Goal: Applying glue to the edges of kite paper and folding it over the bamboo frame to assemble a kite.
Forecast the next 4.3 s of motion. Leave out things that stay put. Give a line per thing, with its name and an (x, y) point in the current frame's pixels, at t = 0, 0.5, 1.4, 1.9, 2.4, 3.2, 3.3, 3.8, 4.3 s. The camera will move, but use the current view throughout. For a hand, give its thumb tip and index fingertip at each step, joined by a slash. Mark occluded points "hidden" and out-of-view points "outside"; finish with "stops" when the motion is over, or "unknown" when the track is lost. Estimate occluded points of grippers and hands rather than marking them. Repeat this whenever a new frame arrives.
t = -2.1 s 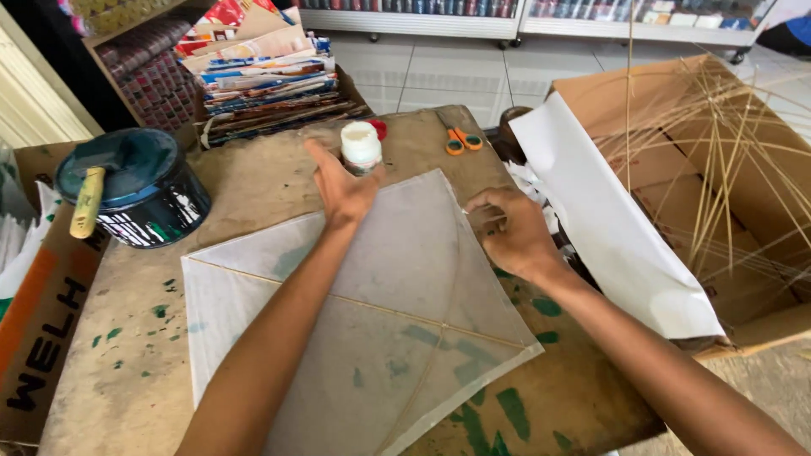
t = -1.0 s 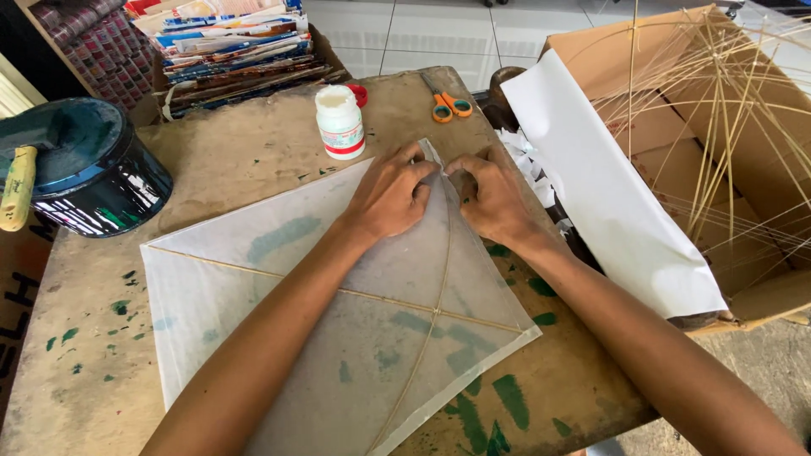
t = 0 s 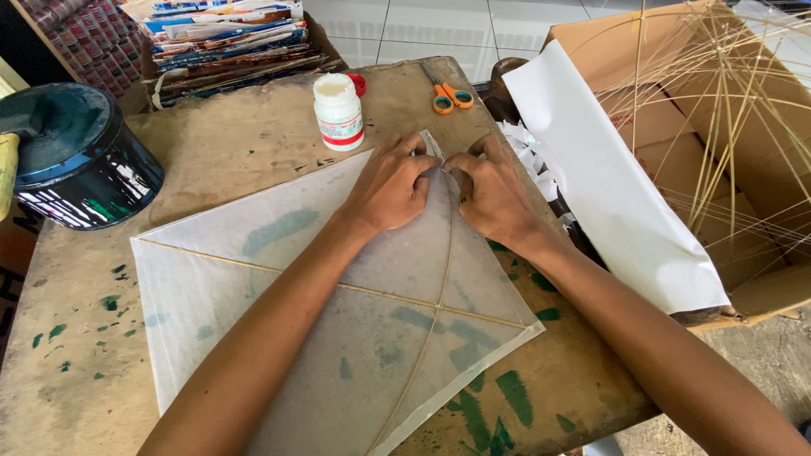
left hand: (420, 177)/(439, 167) (423, 179)/(438, 168) (423, 178)/(439, 169) (423, 179)/(438, 169) (421, 179)/(438, 169) (382, 143)/(359, 121) (362, 139)/(317, 118) (348, 145)/(308, 120) (364, 140)/(327, 112)
right hand: (469, 181)/(447, 170) (468, 186)/(450, 177) (478, 198)/(456, 188) (480, 214)/(461, 195) (488, 207)/(465, 195) (470, 171)/(450, 141) (437, 148)/(424, 114) (326, 126)/(328, 93) (340, 123)/(348, 106)

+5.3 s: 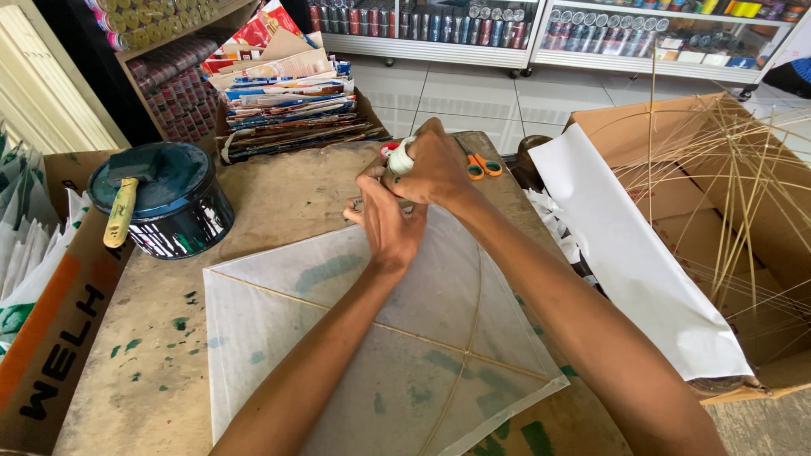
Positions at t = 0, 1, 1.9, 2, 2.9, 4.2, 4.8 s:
white glue jar with red-striped label: (402, 166) (385, 176) stops
left hand: (419, 199)/(384, 176) (399, 193)/(357, 179) (476, 266)/(481, 255) (476, 264)/(482, 255) (471, 265)/(481, 255) stops
right hand: (386, 184)/(408, 170) (517, 259)/(490, 230) (520, 271)/(496, 256) (522, 272)/(495, 256) (518, 280)/(493, 261) (530, 305)/(501, 275) (533, 308)/(505, 284)

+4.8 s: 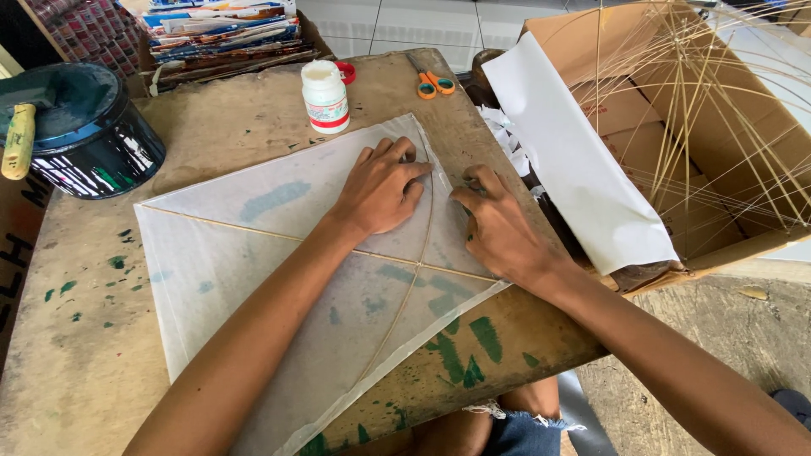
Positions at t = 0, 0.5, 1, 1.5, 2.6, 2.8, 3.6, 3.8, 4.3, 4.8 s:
left hand: (416, 182)/(428, 173) (416, 182)/(429, 173) (415, 183)/(429, 172) (414, 184)/(427, 173) (416, 183)/(427, 172) (415, 183)/(426, 173) (412, 184)/(427, 166) (413, 186)/(427, 166) (409, 187)/(423, 149) (338, 114)/(285, 97)
right hand: (478, 217)/(451, 197) (482, 223)/(454, 209) (491, 234)/(465, 217) (495, 222)/(467, 202) (485, 217)/(462, 208) (497, 224)/(470, 203) (480, 201)/(440, 179) (470, 197)/(436, 173) (476, 175)/(440, 143) (334, 110)/(341, 55)

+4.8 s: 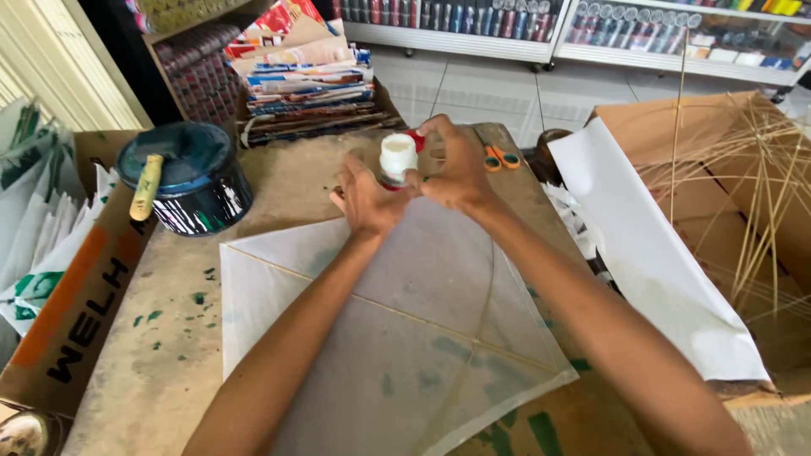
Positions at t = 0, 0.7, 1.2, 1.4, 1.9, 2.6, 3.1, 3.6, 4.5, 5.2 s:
left hand: (411, 179)/(365, 160) (391, 189)/(373, 161) (400, 188)/(380, 157) (401, 187)/(381, 157) (402, 187)/(380, 158) (409, 187)/(376, 168) (477, 261)/(488, 245) (497, 312)/(509, 298) (486, 314)/(508, 302) (484, 314)/(509, 304)
right hand: (409, 177)/(422, 131) (383, 184)/(391, 157) (382, 188)/(391, 173) (382, 189)/(397, 175) (386, 188)/(391, 169) (442, 169)/(430, 126) (562, 298)/(539, 274) (558, 315)/(535, 296) (555, 318)/(526, 302) (556, 327)/(526, 311)

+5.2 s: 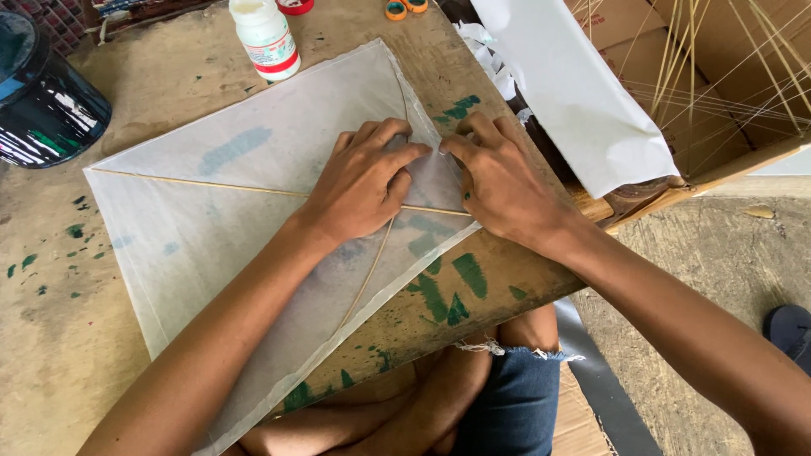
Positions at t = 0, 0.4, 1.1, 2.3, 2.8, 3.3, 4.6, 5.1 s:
left hand: (400, 173)/(425, 157) (400, 174)/(425, 157) (399, 174)/(424, 159) (400, 174)/(426, 159) (400, 174)/(426, 159) (418, 190)/(434, 179) (302, 68)/(228, 32) (288, 48)/(240, 23)
right hand: (472, 167)/(440, 158) (480, 174)/(444, 163) (488, 189)/(450, 172) (514, 222)/(470, 195) (518, 227)/(472, 203) (514, 228)/(474, 212) (373, 66)/(364, 44) (258, 39)/(252, 4)

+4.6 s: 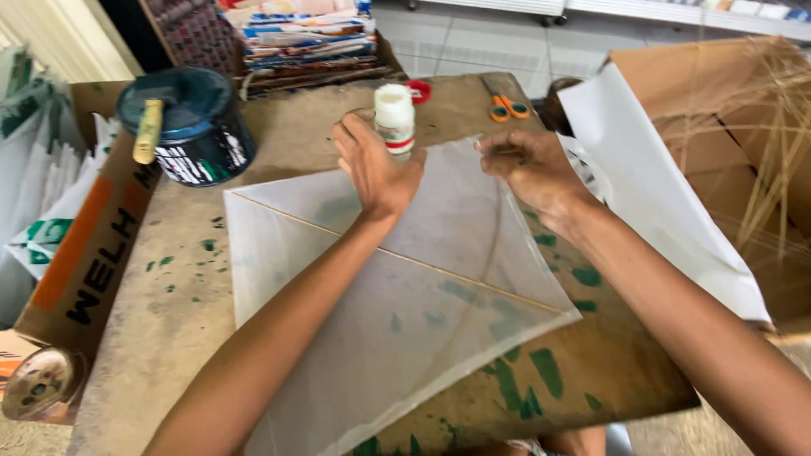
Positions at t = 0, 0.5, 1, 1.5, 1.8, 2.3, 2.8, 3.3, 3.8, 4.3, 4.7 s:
white glue jar with red-striped label: (394, 120) (388, 114) (397, 112) (404, 114) (394, 110) (379, 115) (391, 140) stops
left hand: (417, 154)/(370, 119) (407, 134)/(374, 109) (409, 127)/(385, 101) (417, 132)/(391, 106) (411, 127)/(378, 101) (404, 132)/(342, 100) (520, 284)/(537, 277) (520, 304)/(521, 298) stops
right hand: (481, 166)/(478, 148) (387, 125)/(391, 99) (388, 139)/(418, 126) (395, 143)/(434, 124) (411, 133)/(422, 89) (498, 186)/(498, 160) (582, 298)/(554, 273) (598, 322)/(565, 295) (598, 318)/(561, 290) (590, 315)/(553, 280) (585, 316)/(550, 282)

